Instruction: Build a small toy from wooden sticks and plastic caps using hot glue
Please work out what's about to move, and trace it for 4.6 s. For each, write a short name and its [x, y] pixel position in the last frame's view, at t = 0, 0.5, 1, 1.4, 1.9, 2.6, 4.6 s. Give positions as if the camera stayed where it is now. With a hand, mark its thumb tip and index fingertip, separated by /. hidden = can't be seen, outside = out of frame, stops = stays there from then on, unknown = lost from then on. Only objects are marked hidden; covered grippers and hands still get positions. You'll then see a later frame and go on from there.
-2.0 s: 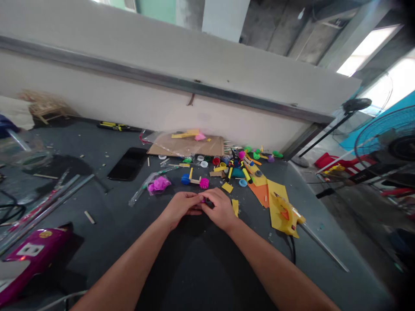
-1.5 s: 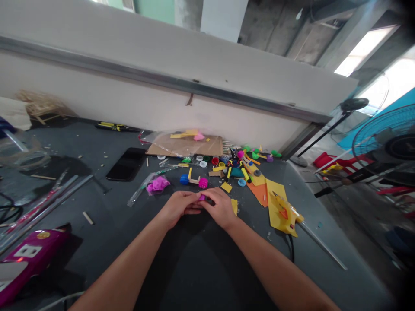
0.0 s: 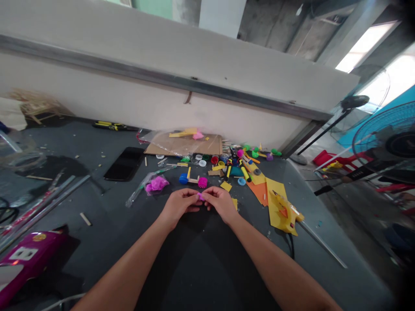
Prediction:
right hand: [202, 194]/[202, 195] [201, 196]/[202, 195] [201, 196]/[201, 194] [200, 203]/[197, 193] [203, 200]/[200, 196] [201, 200]/[199, 194] [154, 177]/[152, 172]

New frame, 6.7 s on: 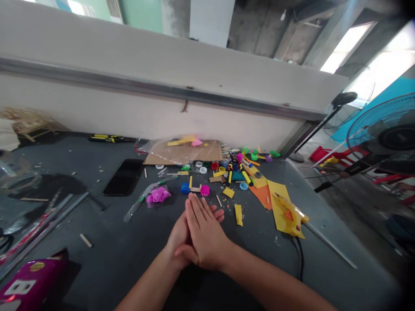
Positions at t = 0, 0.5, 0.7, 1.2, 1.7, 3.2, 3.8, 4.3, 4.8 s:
right hand: [168, 267]/[182, 207] [163, 290]/[171, 218] [169, 263]/[180, 205] [174, 267]/[178, 204] [187, 250]/[195, 199] [214, 212]/[214, 204] stops

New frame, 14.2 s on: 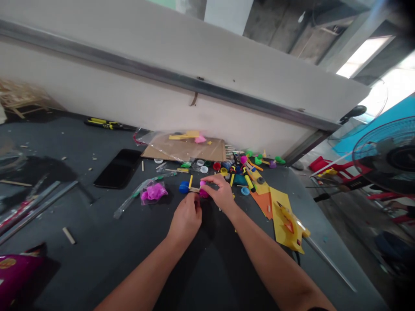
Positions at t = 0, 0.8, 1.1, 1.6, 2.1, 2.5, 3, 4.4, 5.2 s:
left hand: [197, 205]/[201, 199] [197, 206]/[198, 191] stops

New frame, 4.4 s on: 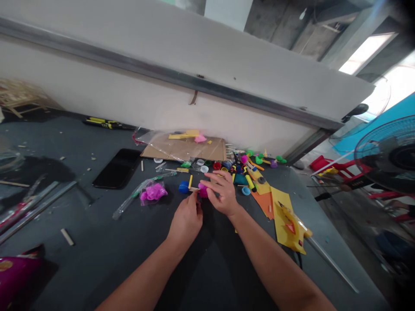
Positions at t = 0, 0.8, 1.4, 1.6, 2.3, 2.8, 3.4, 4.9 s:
left hand: [197, 206]/[200, 192] [197, 207]/[200, 192] [197, 206]/[200, 192] [197, 207]/[199, 192] [197, 206]/[199, 192] [197, 206]/[199, 192] [197, 207]/[199, 191] [215, 220]/[209, 227]
right hand: [208, 190]/[200, 182] [207, 191]/[199, 185] [208, 190]/[200, 184] [208, 191]/[199, 186] [208, 190]/[200, 183] [208, 191]/[200, 184] [211, 188]/[202, 181] [259, 165]/[255, 167]

